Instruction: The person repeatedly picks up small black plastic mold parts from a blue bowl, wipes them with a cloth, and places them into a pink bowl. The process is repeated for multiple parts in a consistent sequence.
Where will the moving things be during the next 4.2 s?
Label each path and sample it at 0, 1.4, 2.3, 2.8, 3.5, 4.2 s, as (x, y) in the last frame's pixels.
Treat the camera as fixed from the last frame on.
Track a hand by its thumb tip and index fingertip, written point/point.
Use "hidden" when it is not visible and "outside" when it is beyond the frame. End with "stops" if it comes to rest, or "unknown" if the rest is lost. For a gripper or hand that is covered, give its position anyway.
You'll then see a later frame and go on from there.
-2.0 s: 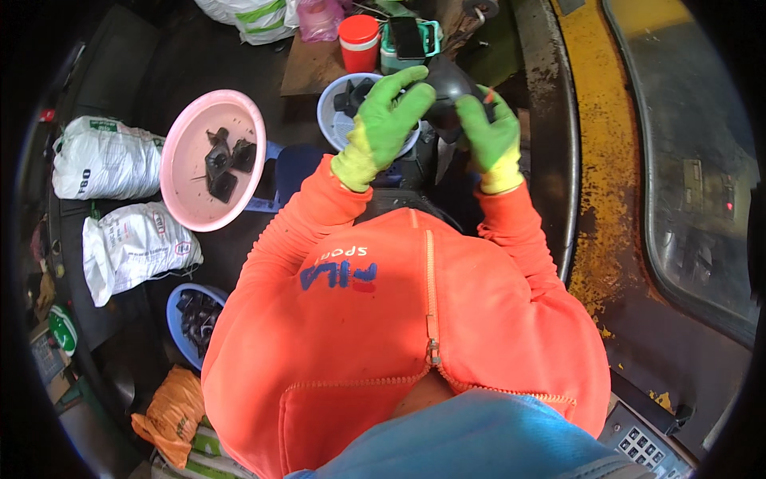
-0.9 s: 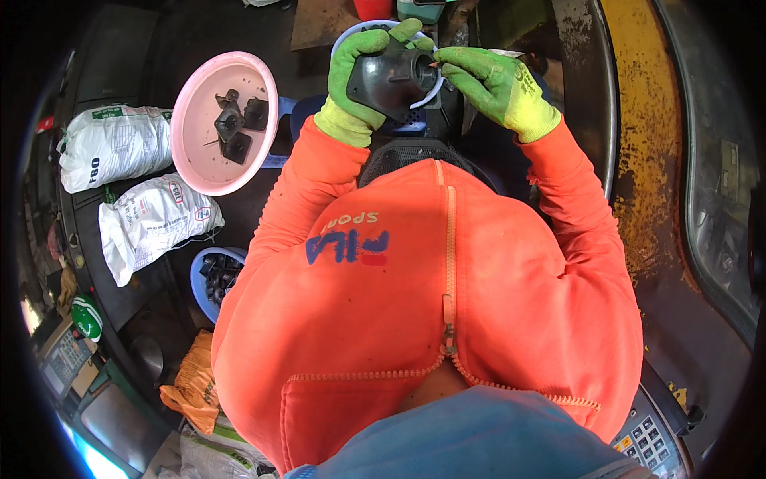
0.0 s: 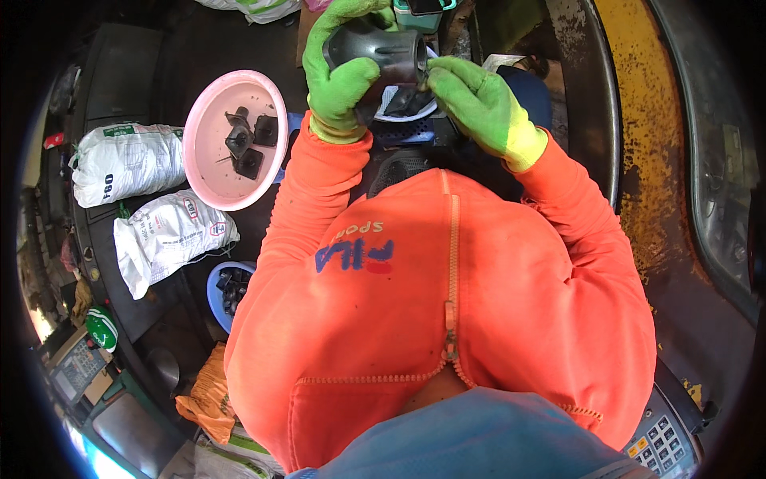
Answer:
black funnel-shaped molded part with square base: (375, 56) (381, 80) (369, 65) (381, 76) (291, 176) hidden
small red-handled trimming knife: (426, 72) (437, 58) (422, 75) (427, 68) (430, 63) (440, 33)
left hand: (370, 71)/(369, 2) (348, 53)/(397, 27) (375, 91)/outside (406, 112)/(353, 19) (289, 182)/(283, 176) (257, 213)/(254, 202)
right hand: (430, 82)/(416, 82) (451, 59)/(438, 44) (428, 96)/(416, 73) (433, 89)/(418, 116) (424, 62)/(429, 55) (444, 47)/(435, 37)

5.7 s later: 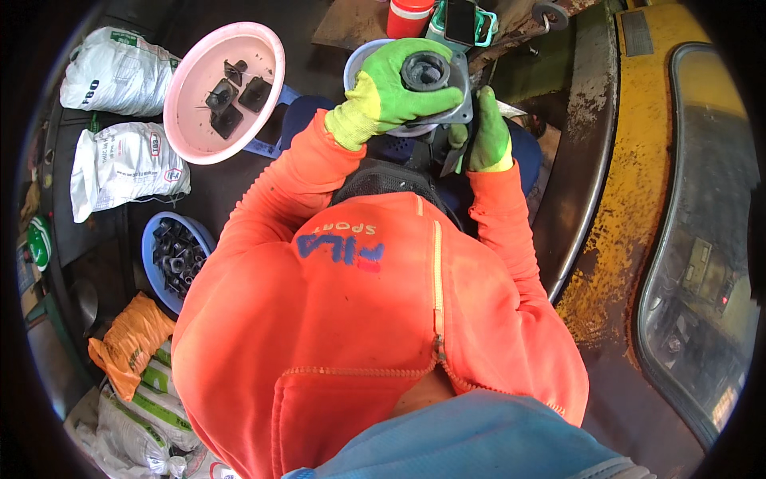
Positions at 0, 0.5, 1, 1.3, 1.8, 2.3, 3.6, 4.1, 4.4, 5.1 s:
black funnel-shaped molded part with square base: (431, 81) (474, 97) (476, 102) (479, 109) (475, 127) (447, 173) (438, 175) (467, 123) (467, 133) (421, 191)
left hand: (453, 99)/(449, 61) (479, 113)/(463, 61) (494, 126)/(476, 70) (500, 132)/(481, 75) (487, 148)/(493, 98) (433, 197)/(480, 179) (420, 207)/(470, 190) (476, 145)/(491, 96) (484, 158)/(497, 108) (396, 219)/(451, 201)
right hand: (485, 91)/(452, 88) (484, 111)/(470, 77) (447, 114)/(466, 82) (454, 105)/(456, 80) (431, 138)/(435, 110) (414, 188)/(416, 146) (409, 188)/(412, 136) (437, 118)/(437, 84) (438, 120)/(438, 88) (401, 195)/(395, 144)

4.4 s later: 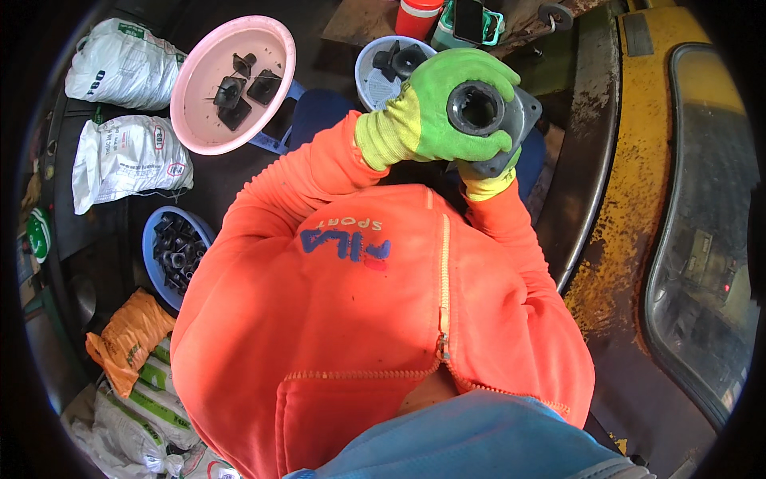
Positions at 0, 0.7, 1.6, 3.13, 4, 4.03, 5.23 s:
black funnel-shaped molded part with square base: (485, 117) (442, 171) (476, 134) (453, 182) (416, 97) (415, 97) (433, 66)
small red-handled trimming knife: hidden hidden hidden hidden (477, 100) (477, 100) (460, 99)
left hand: (498, 144)/(512, 96) (417, 198)/(469, 182) (483, 162)/(503, 119) (442, 203)/(490, 184) (409, 64)/(445, 67) (409, 63)/(445, 68) (437, 97)/(439, 3)
right hand: (455, 106)/(455, 77) (417, 179)/(413, 129) (431, 164)/(440, 109) (413, 205)/(411, 138) (489, 99)/(483, 79) (485, 103)/(479, 85) (458, 116)/(447, 99)

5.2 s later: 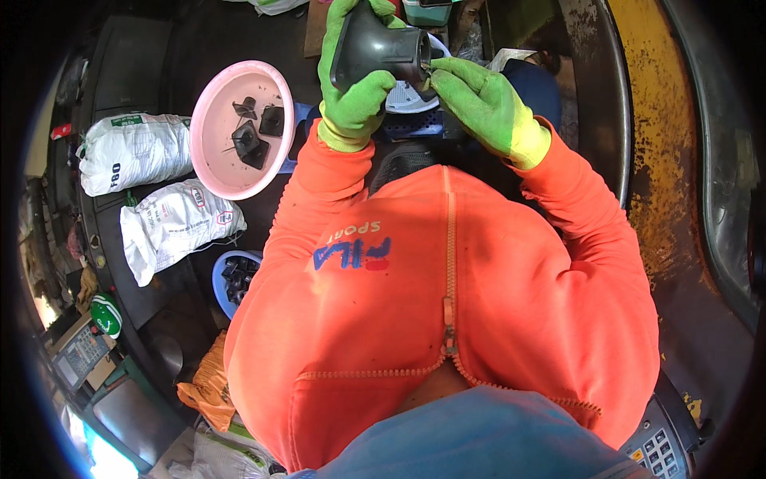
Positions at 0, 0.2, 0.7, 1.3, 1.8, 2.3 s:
black funnel-shaped molded part with square base: (378, 53) (380, 57) (376, 59) (384, 76) (385, 66) (374, 62)
left hand: (391, 82)/outside (398, 92)/(341, 2) (383, 101)/(312, 4) (364, 60)/(408, 33) (364, 67)/(407, 19) (354, 68)/(397, 14)
right hand: (433, 88)/(417, 75) (438, 82)/(416, 95) (439, 45)/(422, 49) (451, 52)/(435, 34) (446, 75)/(431, 53) (437, 82)/(428, 61)

